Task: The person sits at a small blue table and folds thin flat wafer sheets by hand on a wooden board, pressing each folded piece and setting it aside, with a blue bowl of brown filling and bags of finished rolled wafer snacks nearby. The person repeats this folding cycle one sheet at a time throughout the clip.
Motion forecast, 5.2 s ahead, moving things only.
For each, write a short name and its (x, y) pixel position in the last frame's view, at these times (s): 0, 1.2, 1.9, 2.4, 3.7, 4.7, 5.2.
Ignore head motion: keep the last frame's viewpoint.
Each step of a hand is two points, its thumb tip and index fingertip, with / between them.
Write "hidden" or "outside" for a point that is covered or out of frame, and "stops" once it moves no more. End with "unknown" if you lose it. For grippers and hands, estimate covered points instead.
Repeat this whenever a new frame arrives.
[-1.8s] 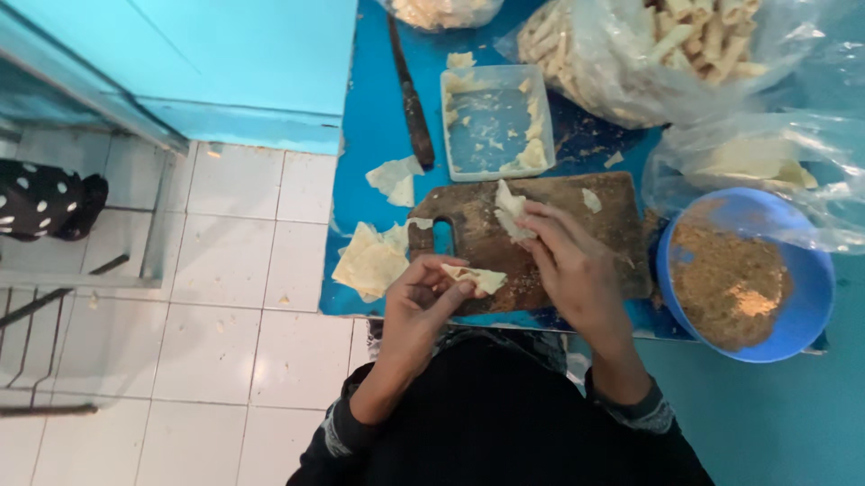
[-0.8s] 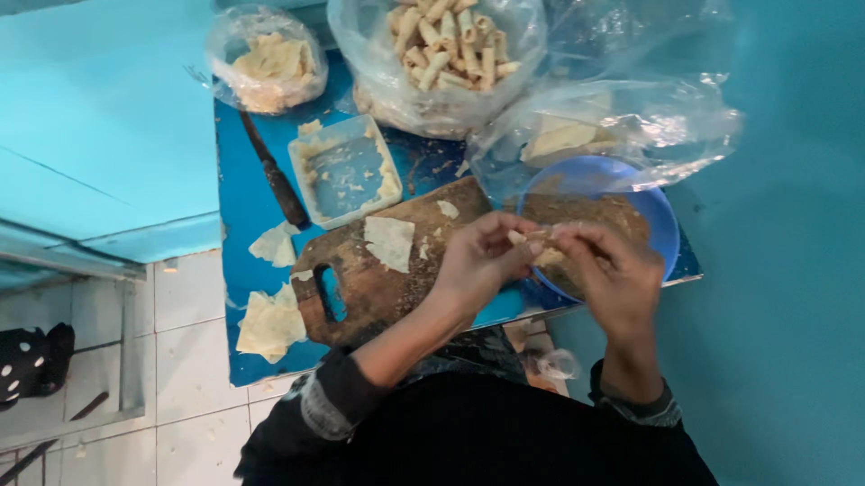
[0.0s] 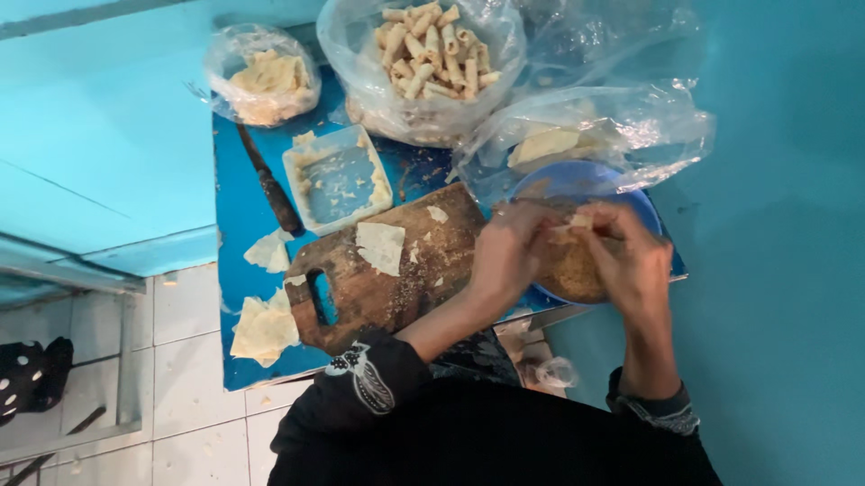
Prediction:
folded wafer scrap: (568, 227) (475, 181) hidden hidden hidden hidden hidden
small torn wafer piece: (269, 251) (269, 251) (279, 255) (193, 278) (216, 307) (193, 347) (195, 337)
stack of wafer sheets: (264, 328) (264, 328) (264, 328) (264, 328) (267, 281) (291, 245) (294, 214)
left hand: (546, 235)/(554, 213) (238, 165)/(236, 165) (325, 253)/(311, 247) (251, 263)/(239, 240) (280, 280)/(285, 274) (245, 309)/(258, 293) (246, 294)/(264, 279)
right hand: (582, 230)/(591, 210) (499, 159)/(479, 152) (316, 129)/(289, 117) (301, 270)/(276, 234) (310, 234)/(288, 219) (316, 223)/(297, 208) (311, 176)/(289, 165)

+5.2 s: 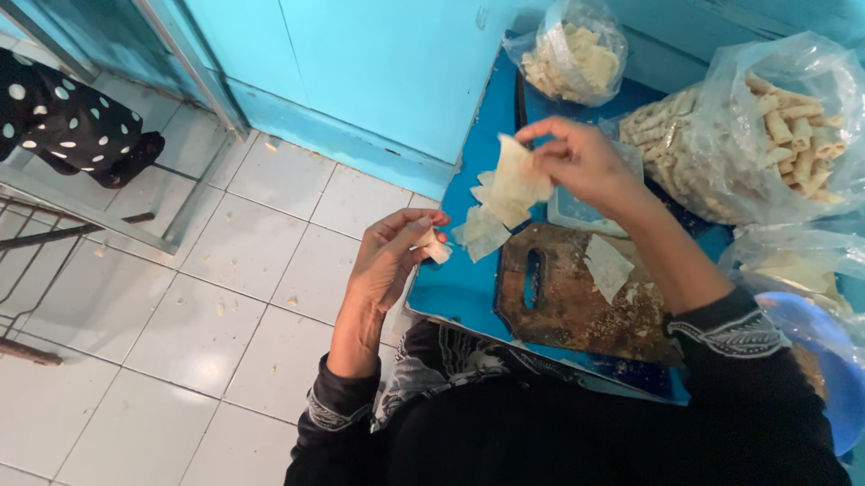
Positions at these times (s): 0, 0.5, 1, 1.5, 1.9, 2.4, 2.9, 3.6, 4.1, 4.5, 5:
small torn wafer piece: (435, 247) (424, 258) (433, 255) (431, 243) (430, 242) (431, 240) (439, 242) (426, 249) (471, 271) (454, 282) (405, 292)
stack of wafer sheets: (514, 182) (484, 229) (501, 217) (516, 175) (521, 154) (505, 171) (497, 183) (489, 180) stops
squarish wafer piece: hidden hidden hidden (491, 233) (491, 233) (491, 233) (491, 233) (500, 213) (476, 246) (464, 248) (411, 260)
left hand: (424, 221)/(439, 216) (412, 235)/(425, 231) (425, 230)/(439, 229) (428, 215)/(441, 213) (425, 214)/(438, 211) (425, 214)/(438, 211) (434, 213)/(446, 212) (418, 223)/(431, 220) (478, 232)/(482, 237) (448, 242)/(452, 238) (392, 251)/(393, 250)
right hand: (535, 157)/(521, 135) (490, 210)/(496, 194) (524, 191)/(518, 182) (530, 157)/(514, 144) (535, 138)/(524, 114) (500, 216)/(490, 204) (513, 180)/(500, 165) (500, 218)/(497, 200) (501, 243)/(488, 214) (504, 217)/(493, 192) (499, 234)/(483, 217)

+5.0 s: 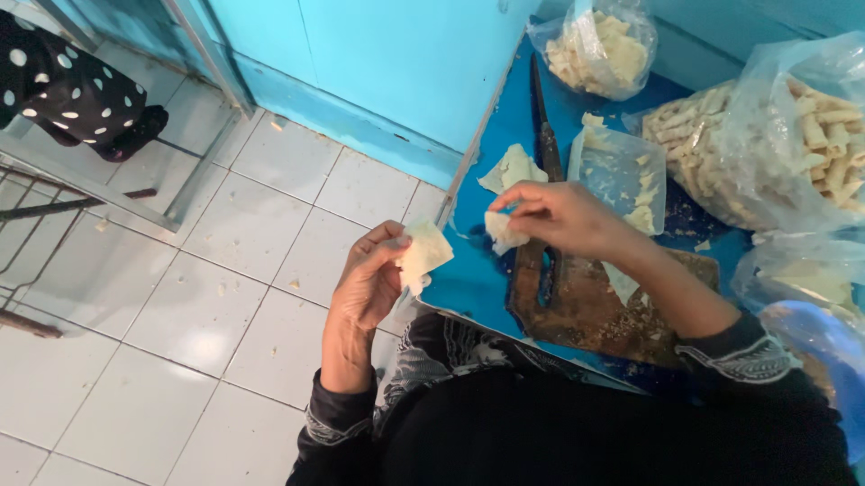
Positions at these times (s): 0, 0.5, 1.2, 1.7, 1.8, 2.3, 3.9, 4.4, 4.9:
thin pale wafer sheet: (620, 282) (620, 282) (620, 282) (620, 282) (620, 282) (620, 282) (620, 282) (633, 277) (683, 306)
small torn wafer piece: (415, 282) (430, 277) (442, 273) (449, 270) (454, 272) (476, 256) hidden hidden hidden
stack of wafer sheets: (512, 170) (512, 188) (513, 189) (509, 176) (509, 177) (527, 192) stops
squarish wafer piece: (426, 251) (441, 243) (450, 238) (456, 237) (462, 237) (484, 221) hidden hidden hidden
left hand: (405, 239)/(405, 238) (429, 239)/(427, 236) (446, 243)/(438, 235) (449, 231)/(449, 229) (447, 225)/(454, 228) (463, 204)/(473, 207) (626, 57)/(623, 51) (597, 255)/(604, 246) (626, 272)/(628, 245)
right hand: (513, 227)/(498, 208) (529, 197)/(514, 166) (531, 191)/(511, 172) (523, 201)/(513, 190) (526, 188)/(516, 177) (525, 199)/(510, 210) (617, 7)/outside (648, 159)/(620, 128) (732, 366)/(773, 306)

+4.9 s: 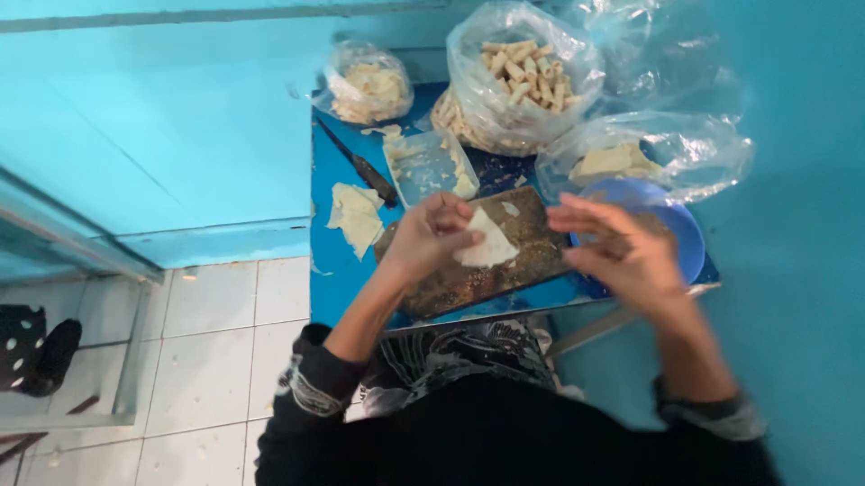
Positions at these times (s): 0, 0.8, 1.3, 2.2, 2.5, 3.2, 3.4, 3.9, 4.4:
thin pale wafer sheet: (487, 240) (445, 270) (445, 275) (454, 291) (452, 292) (439, 291) (444, 292) stops
left hand: (479, 238)/(470, 218) (431, 274)/(422, 258) (432, 289)/(425, 272) (426, 295)/(426, 284) (425, 298)/(423, 286) (420, 309)/(422, 296) (423, 311)/(424, 296) (441, 309)/(436, 294) (437, 331)/(443, 312)
right hand: (567, 262)/(560, 204) (462, 229)/(451, 198) (463, 211)/(463, 207) (511, 297)/(493, 273) (592, 275)/(580, 237) (457, 317)/(452, 293) (478, 310)/(461, 292) (481, 312)/(474, 304) (467, 323)/(462, 306)

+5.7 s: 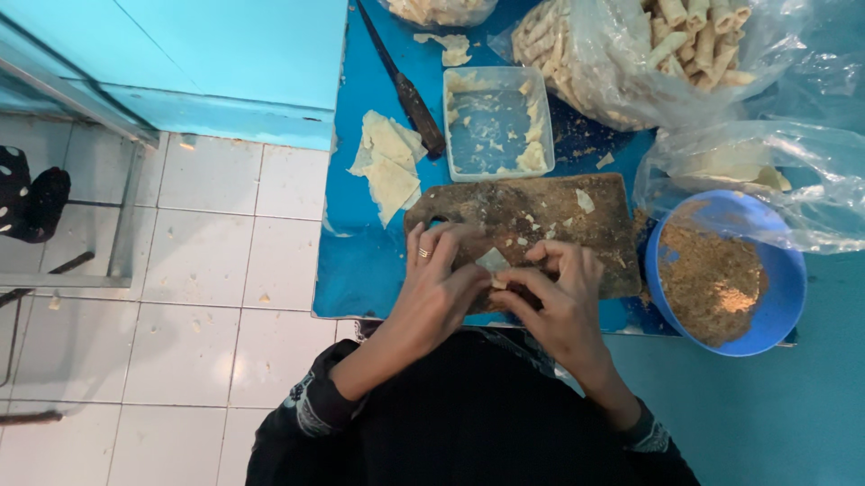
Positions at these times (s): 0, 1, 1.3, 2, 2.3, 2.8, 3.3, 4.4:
thin pale wafer sheet: (493, 267) (494, 257) (490, 248) (496, 250) (500, 252) hidden hidden hidden
left hand: (484, 286)/(482, 274) (481, 266)/(484, 251) (462, 259)/(455, 225) (475, 268)/(475, 239) (484, 254)/(481, 242) (392, 217)/(385, 200) (369, 223)/(361, 211) (429, 259)/(432, 241)
right hand: (497, 293)/(505, 275) (500, 268)/(507, 252) (498, 237)/(506, 233) (513, 250)/(505, 244) (509, 248)/(495, 242) (753, 7)/outside (410, 156)/(410, 150) (529, 290)/(527, 280)

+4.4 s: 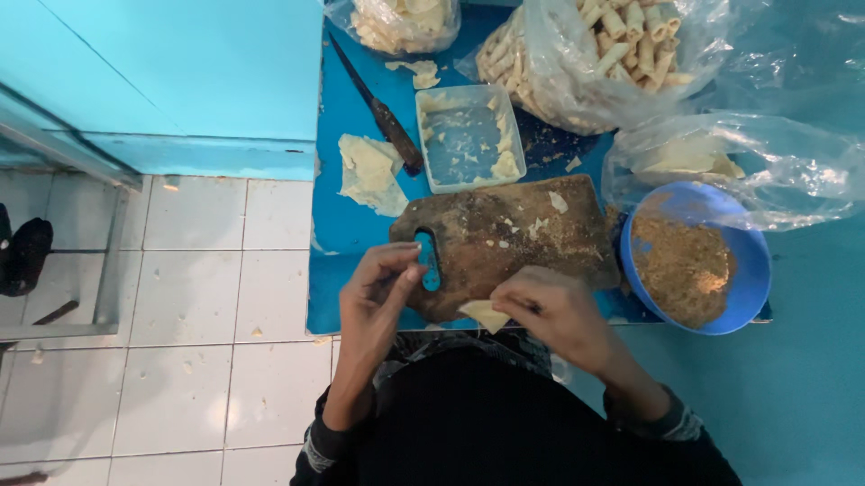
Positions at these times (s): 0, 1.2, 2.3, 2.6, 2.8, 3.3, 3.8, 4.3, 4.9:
triangular wafer sheet: (484, 315) (491, 276) (474, 270) (474, 269) (473, 266) (507, 259) (467, 269) stops
thin wafer layer: hidden hidden hidden hidden hidden (473, 279) (421, 276) (478, 296) (486, 288)
left hand: (414, 274)/(416, 256) (469, 286)/(467, 256) (472, 293)/(457, 254) (467, 289)/(459, 262) (470, 297)/(459, 264) (448, 284)/(443, 260) (394, 281)/(394, 260) (450, 302)/(458, 289) (468, 318)/(474, 279)
right hand: (513, 296)/(510, 287) (503, 275)/(506, 262) (494, 293)/(493, 277) (491, 286)/(493, 275) (489, 284)/(491, 272) (525, 263)/(524, 254) (466, 294)/(481, 269) (491, 291)/(488, 250) (495, 271)/(488, 222)

